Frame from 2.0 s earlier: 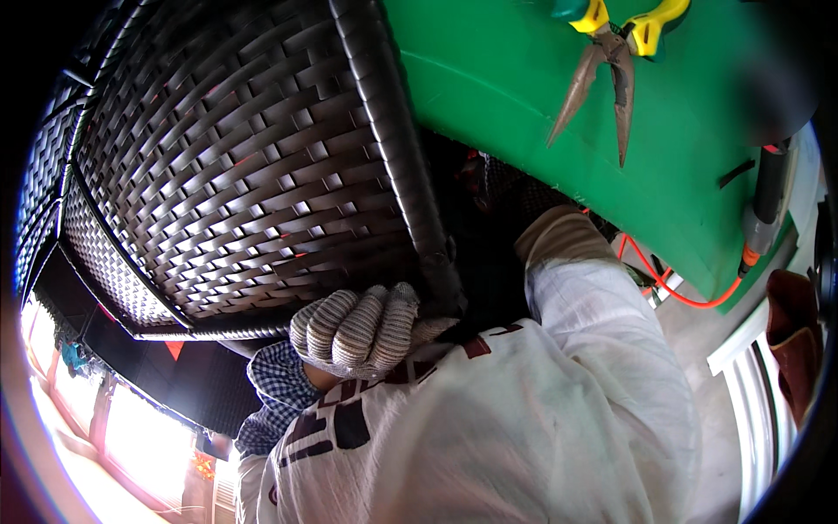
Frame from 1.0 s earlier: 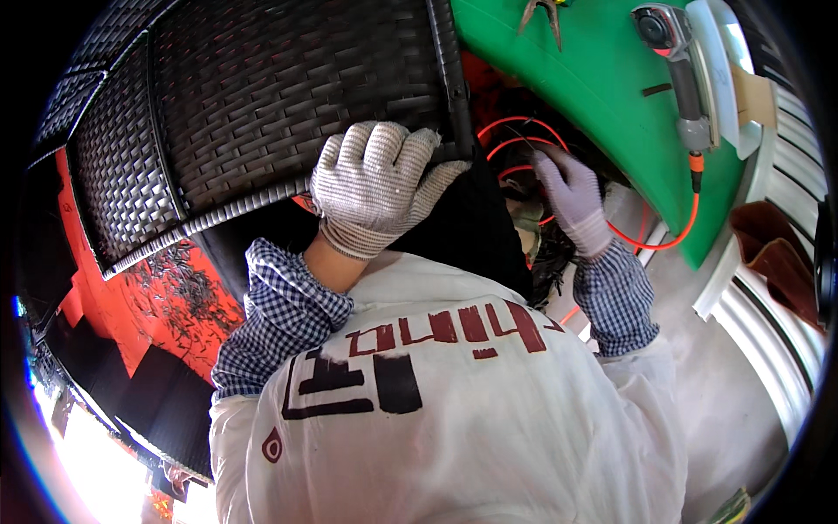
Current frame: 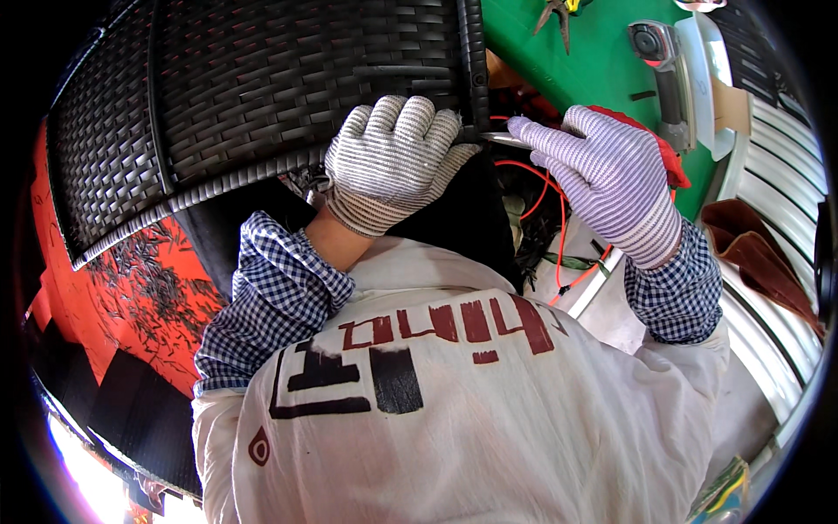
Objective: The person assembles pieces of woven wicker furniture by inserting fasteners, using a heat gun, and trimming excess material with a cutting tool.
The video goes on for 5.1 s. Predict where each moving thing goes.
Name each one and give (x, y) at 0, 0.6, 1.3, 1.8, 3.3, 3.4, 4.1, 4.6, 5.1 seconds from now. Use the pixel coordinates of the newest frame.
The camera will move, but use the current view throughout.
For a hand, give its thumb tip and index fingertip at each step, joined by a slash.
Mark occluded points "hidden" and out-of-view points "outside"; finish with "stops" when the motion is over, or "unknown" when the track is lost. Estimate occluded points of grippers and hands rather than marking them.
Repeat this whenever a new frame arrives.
black woven wicker chair: (236, 72) (240, 74) (233, 81) (231, 73) (228, 66) (225, 68) (225, 74) (225, 65) outside
red-handled scissors: (537, 145) (534, 141) (516, 137) (512, 138) (515, 138) (514, 137) (505, 138) (491, 131) (623, 119)
left hand: (466, 145)/(446, 112) (465, 146)/(446, 113) (455, 149)/(439, 120) (447, 146)/(432, 119) (457, 136)/(449, 103) (457, 136)/(450, 103) (460, 137)/(456, 102) (457, 138)/(455, 111) (452, 124)/(456, 103)
right hand: (546, 151)/(519, 116) (547, 148)/(517, 111) (521, 143)/(498, 117) (503, 146)/(487, 123) (520, 139)/(522, 123) (519, 139)/(522, 125) (509, 147)/(518, 126) (511, 130)/(508, 108) (614, 117)/(620, 106)

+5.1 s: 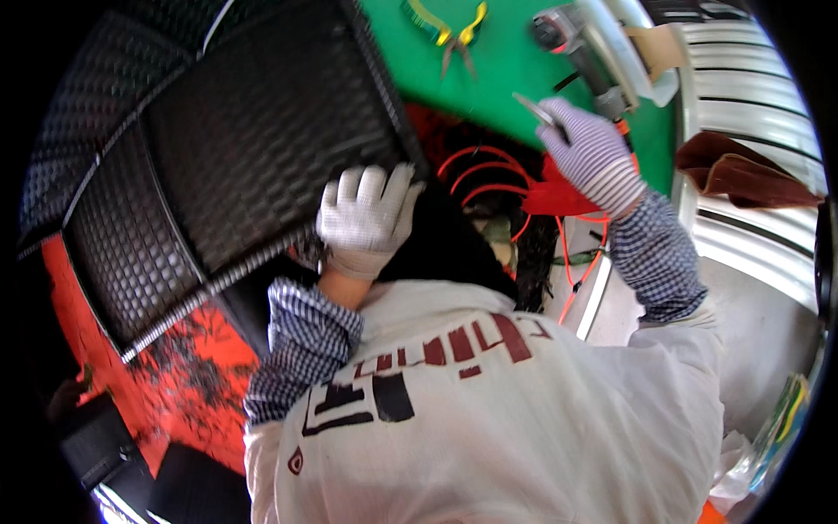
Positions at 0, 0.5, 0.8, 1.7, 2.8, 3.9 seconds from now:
black woven wicker chair: (183, 118) (124, 31) hidden hidden hidden (90, 55)
red-handled scissors: (547, 121) outside outside outside stops
right hand: (541, 122)/(544, 110) (522, 6)/outside outside outside outside outside

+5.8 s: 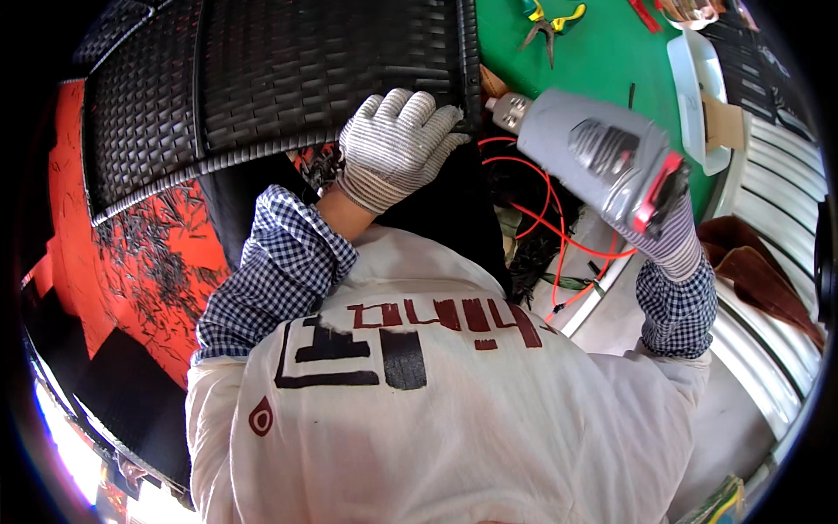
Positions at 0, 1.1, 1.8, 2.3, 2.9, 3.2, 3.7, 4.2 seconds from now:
black woven wicker chair: (242, 65) (237, 54) (258, 83) (259, 87) (262, 91) stops
grey pneumatic staple gun: (600, 155) (669, 197) (642, 118) (638, 105) (642, 98) (645, 101) (642, 97) (641, 95)
left hand: (457, 133)/(451, 106) (497, 101)/(490, 70) stops
right hand: (648, 162)/(630, 145) (672, 238)/(678, 193) (656, 171)/(661, 109) (657, 157)/(656, 95) (661, 154)/(657, 93) stops

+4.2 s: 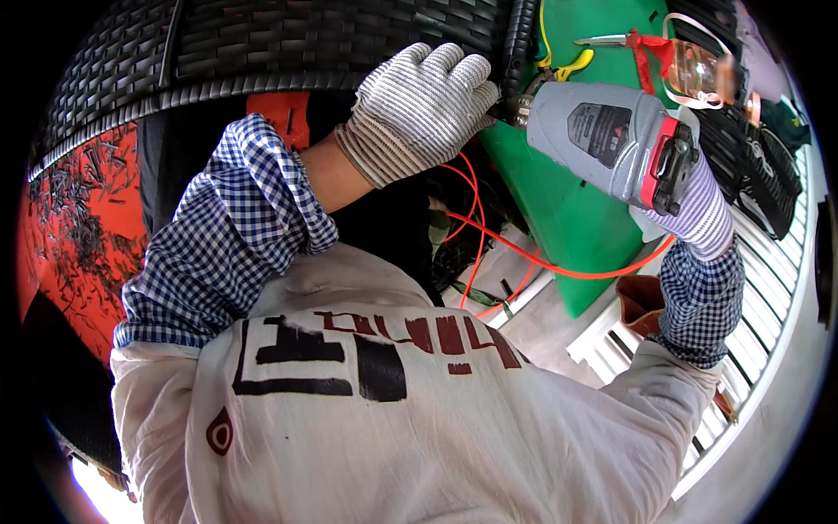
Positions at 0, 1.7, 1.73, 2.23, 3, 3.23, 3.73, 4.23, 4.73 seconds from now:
black woven wicker chair: (255, 42) (242, 26) (245, 18) outside hidden hidden hidden hidden hidden
grey pneumatic staple gun: (609, 139) (603, 142) (599, 142) (626, 183) (607, 212) (620, 231) stops
yellow-handled pliers: (551, 72) (551, 72) (551, 72) (551, 72) (551, 72) (551, 72) (551, 72) (551, 72) (594, 125)
left hand: (482, 117)/(488, 85) (423, 98)/(426, 65) (424, 95)/(428, 63) (453, 94)/(477, 78) (464, 94)/(486, 75) (469, 100)/(481, 74) (454, 108)/(460, 81) (444, 68)/(462, 41) (451, 74)/(456, 46)
right hand: (615, 189)/(622, 136) (605, 191)/(601, 148) (599, 200)/(597, 147) (605, 210)/(621, 193) (593, 210)/(620, 199) (538, 151)/(563, 126) (527, 102)/(543, 84) (581, 93)/(580, 51) (596, 107)/(582, 87)

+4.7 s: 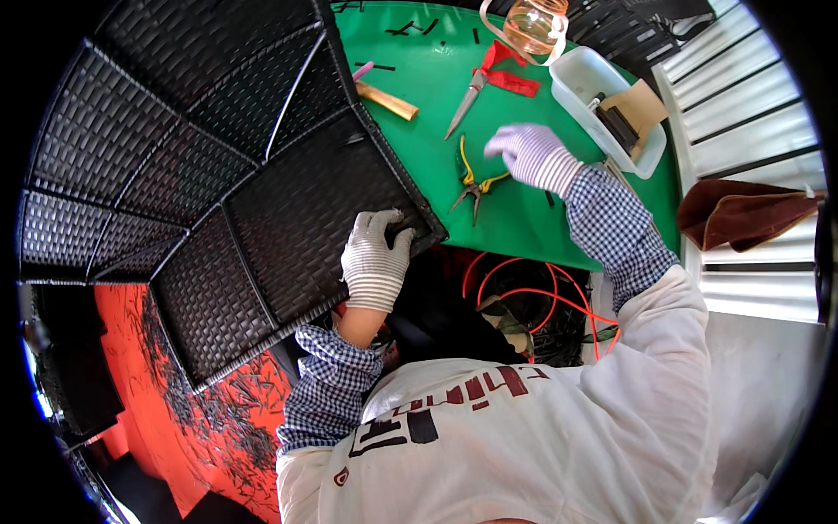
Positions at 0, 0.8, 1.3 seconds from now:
black woven wicker chair: (209, 170) (197, 158) (211, 196)
yellow-handled pliers: (473, 189) (459, 166) (459, 166)
pink-handled snips: (363, 71) (365, 45) (395, 161)
left hand: (409, 230)/(397, 214) (410, 227)/(400, 217) (396, 218)/(370, 189)
right hand: (507, 148)/(487, 147) (404, 62)/(403, 56) (461, 176)/(442, 193)

